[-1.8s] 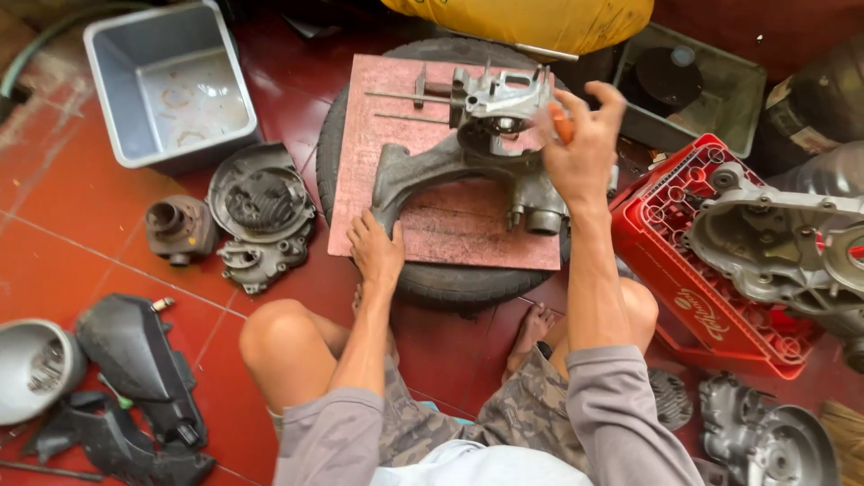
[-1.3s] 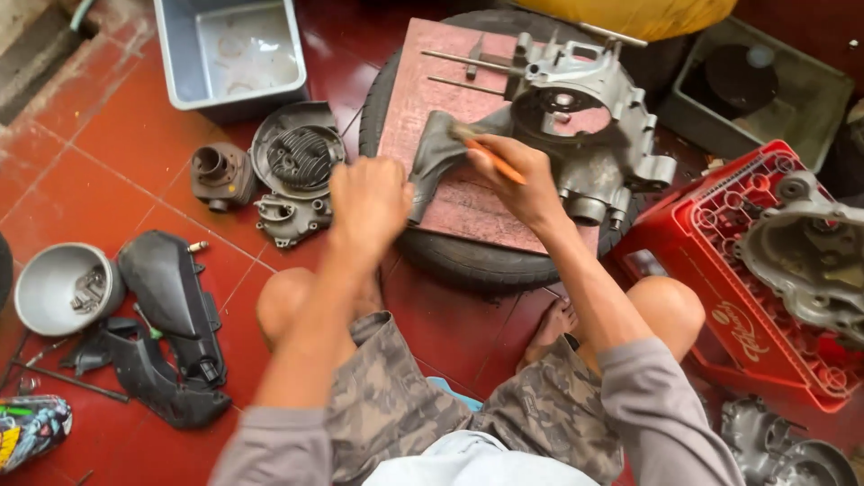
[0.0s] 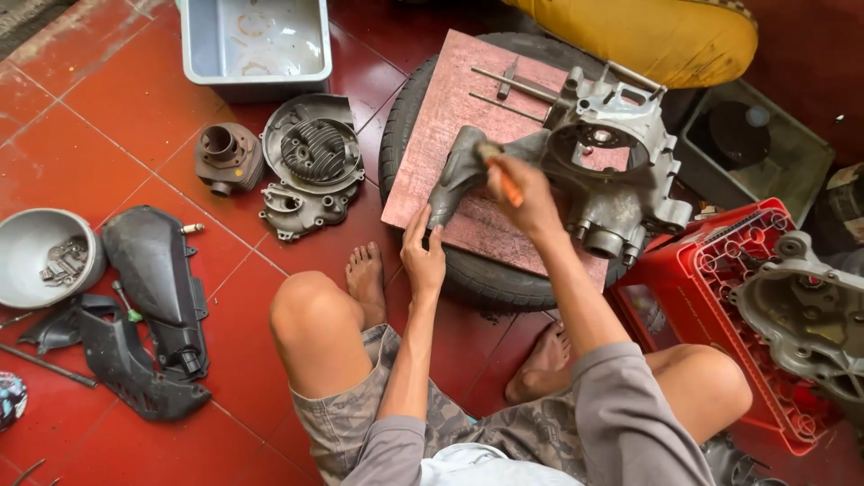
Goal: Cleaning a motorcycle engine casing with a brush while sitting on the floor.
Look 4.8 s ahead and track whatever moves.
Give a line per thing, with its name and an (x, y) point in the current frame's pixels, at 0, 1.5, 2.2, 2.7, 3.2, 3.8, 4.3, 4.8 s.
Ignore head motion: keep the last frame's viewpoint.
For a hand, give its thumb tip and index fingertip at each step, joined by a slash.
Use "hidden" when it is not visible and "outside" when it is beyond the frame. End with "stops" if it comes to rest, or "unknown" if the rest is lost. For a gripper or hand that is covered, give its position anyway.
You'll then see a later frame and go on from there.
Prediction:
orange-handled brush: (501, 177) (496, 220) (506, 216) (495, 137) (462, 113) (414, 173) (414, 206) (453, 216)
left hand: (438, 228)/(429, 205) (446, 225)/(431, 205) (437, 224)/(429, 201) (439, 224)/(432, 196) (442, 226)/(425, 205) (443, 224)/(393, 216) (445, 227)/(384, 224) (450, 230)/(404, 212)
right hand: (486, 172)/(480, 164) (506, 209)/(490, 202) (495, 207)/(493, 205) (481, 136)/(480, 126) (447, 118)/(449, 111) (402, 206)/(414, 212) (408, 220)/(419, 216) (441, 216)/(457, 227)

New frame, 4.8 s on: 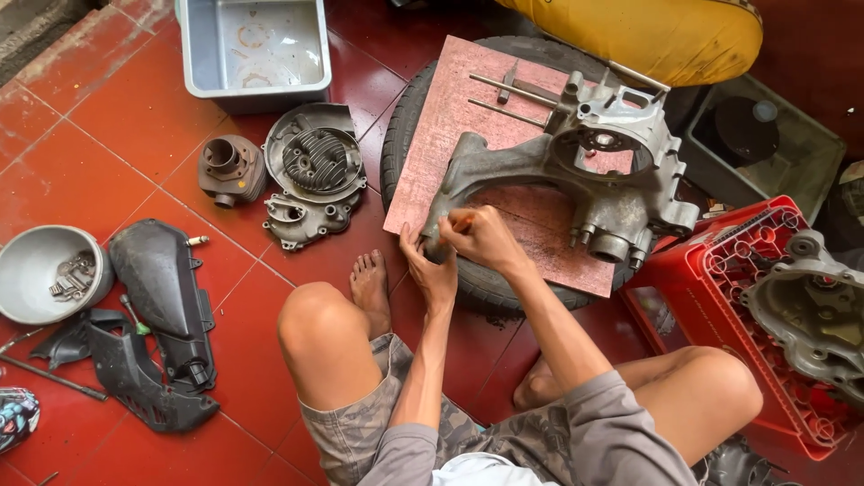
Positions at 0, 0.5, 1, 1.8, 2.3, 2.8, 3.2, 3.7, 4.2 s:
orange-handled brush: (452, 227) (510, 211) (560, 224) (554, 218) (566, 228) (565, 223) (565, 213) (548, 232) (498, 240)
left hand: (451, 239)/(404, 223) (441, 237)/(427, 222) stops
right hand: (441, 228)/(457, 238) (503, 199)/(492, 192) (581, 218)/(556, 210) (554, 208)/(535, 209) (569, 209)/(559, 209) (570, 210)/(567, 204) (563, 198)/(538, 204) (550, 215)/(542, 217) (484, 238)/(488, 225)

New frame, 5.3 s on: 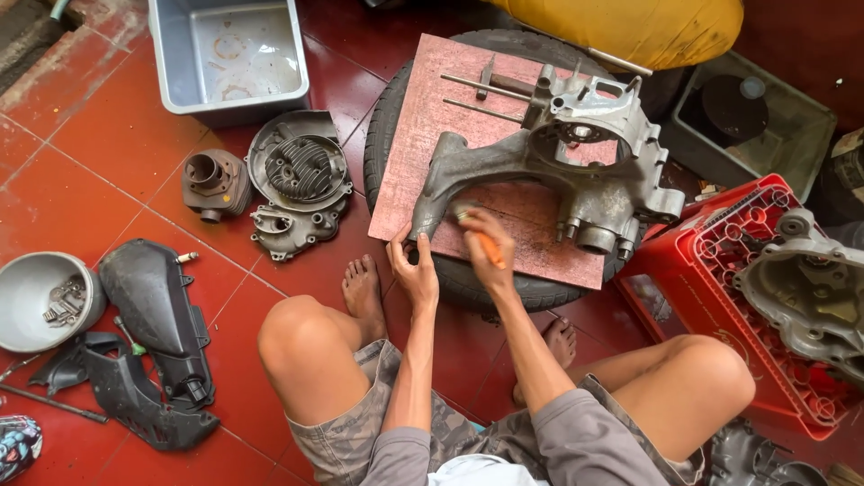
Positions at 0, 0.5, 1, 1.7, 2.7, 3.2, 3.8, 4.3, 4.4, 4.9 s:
orange-handled brush: (481, 236) (510, 215) (475, 221) (488, 233) (429, 213) (428, 222) (414, 133) (373, 182) (370, 212) (364, 228)
left hand: (422, 236)/(410, 224) (423, 237)/(411, 225) (416, 236)/(412, 225) (424, 232)/(415, 225) (413, 227)/(412, 224) (392, 238)/(403, 229) (415, 233)/(412, 223) (420, 234)/(384, 234) (420, 236)/(377, 240) (431, 241)/(371, 253)
right hand: (468, 231)/(460, 222) (493, 203)/(490, 197) (456, 219)/(446, 220) (475, 221)/(475, 223) (443, 207)/(420, 198) (426, 237)/(423, 232) (414, 140)/(413, 131) (396, 203)/(382, 194) (389, 219)/(384, 213) (377, 238)/(377, 233)

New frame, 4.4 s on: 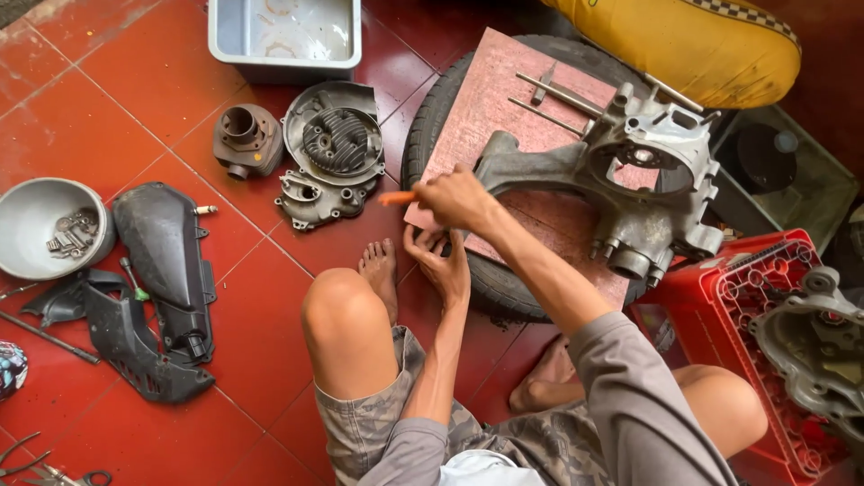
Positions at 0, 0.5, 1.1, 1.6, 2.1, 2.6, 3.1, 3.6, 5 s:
orange-handled brush: (408, 197) (399, 212) (488, 232) (538, 177) (538, 163) (542, 210) (532, 227) (578, 234) (495, 242)
left hand: (455, 230)/(409, 227) (466, 237)/(404, 239) (448, 230)/(443, 216) (467, 229)/(447, 214) (466, 229)/(446, 215) (465, 229)/(445, 214) (457, 227)/(444, 213) (458, 230)/(445, 215) (437, 227)/(441, 215)
right hand: (425, 208)/(421, 201) (410, 225)/(410, 220) (472, 224)/(472, 214) (533, 184)/(535, 163) (538, 170)/(544, 150) (538, 198)/(531, 192) (517, 212)/(508, 207) (600, 221)/(584, 209) (483, 231)/(473, 228)

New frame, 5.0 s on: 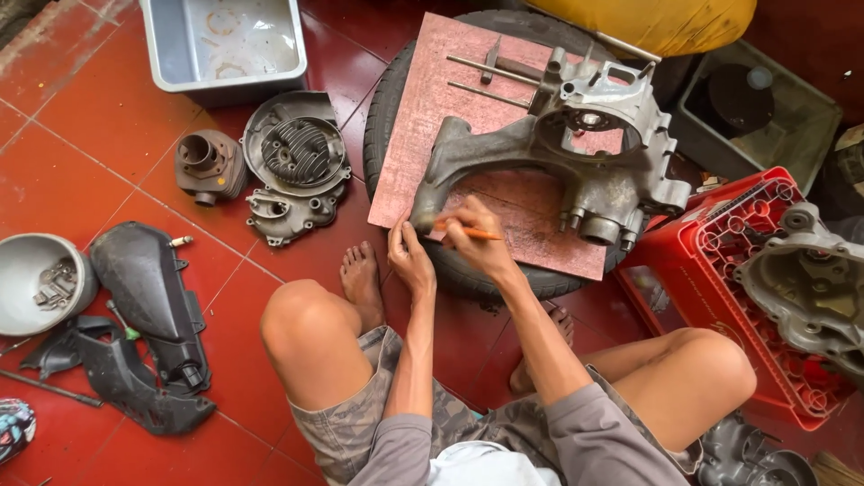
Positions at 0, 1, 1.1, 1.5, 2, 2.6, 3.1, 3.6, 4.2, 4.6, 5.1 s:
orange-handled brush: (459, 229) (542, 208) (548, 205) (551, 199) (535, 206) (511, 206) (471, 224) (492, 217) (498, 203) stops
left hand: (404, 223)/(407, 210) (435, 221)/(412, 212) (434, 220)/(411, 211) (433, 220)/(410, 212) (434, 221)/(409, 213) (434, 221)/(410, 213) (435, 220)/(410, 212) (435, 220)/(409, 213) (435, 221)/(411, 213) (435, 220)/(410, 212) (419, 220)/(409, 211)
right hand: (445, 220)/(434, 219) (564, 193)/(544, 185) (567, 187)/(547, 181) (565, 180)/(546, 177) (547, 185)/(530, 182) (493, 189)/(489, 185) (458, 209)/(448, 208) (477, 204)/(470, 203) (480, 190)/(471, 189) (489, 202)/(482, 202) (483, 192)/(475, 197)

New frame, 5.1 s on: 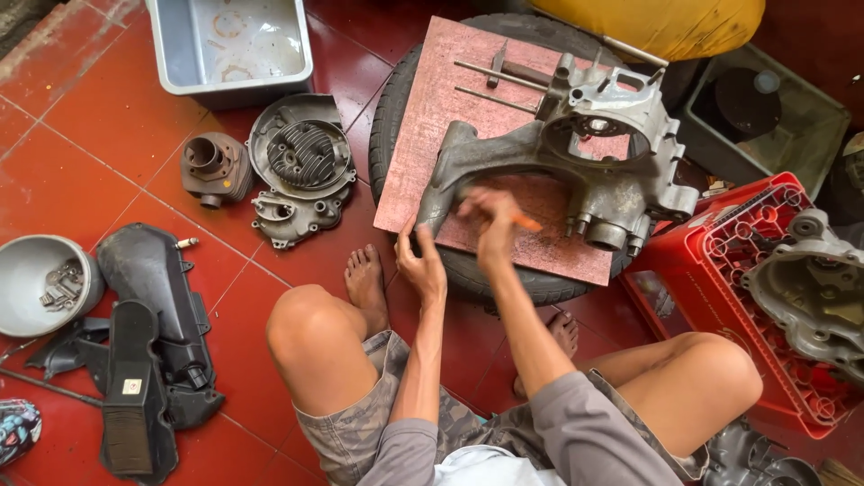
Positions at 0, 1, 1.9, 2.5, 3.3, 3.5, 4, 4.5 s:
orange-handled brush: (505, 215) hidden (520, 202) (521, 225) stops
left hand: (423, 225)/(414, 216) (387, 239)/(401, 230) (513, 261)/(513, 224) (487, 240)/(480, 219) (619, 88)/(630, 48) (603, 95)/(613, 66) (599, 94)/(612, 61) (581, 120)/(598, 73)
right hand: (488, 198)/(480, 204) (397, 248)/(401, 251) (514, 233)/(528, 201) (538, 260)/(536, 233) (655, 46)/(645, 49) (591, 110)/(585, 101) (572, 146)/(575, 137) (662, 91)/(655, 79)

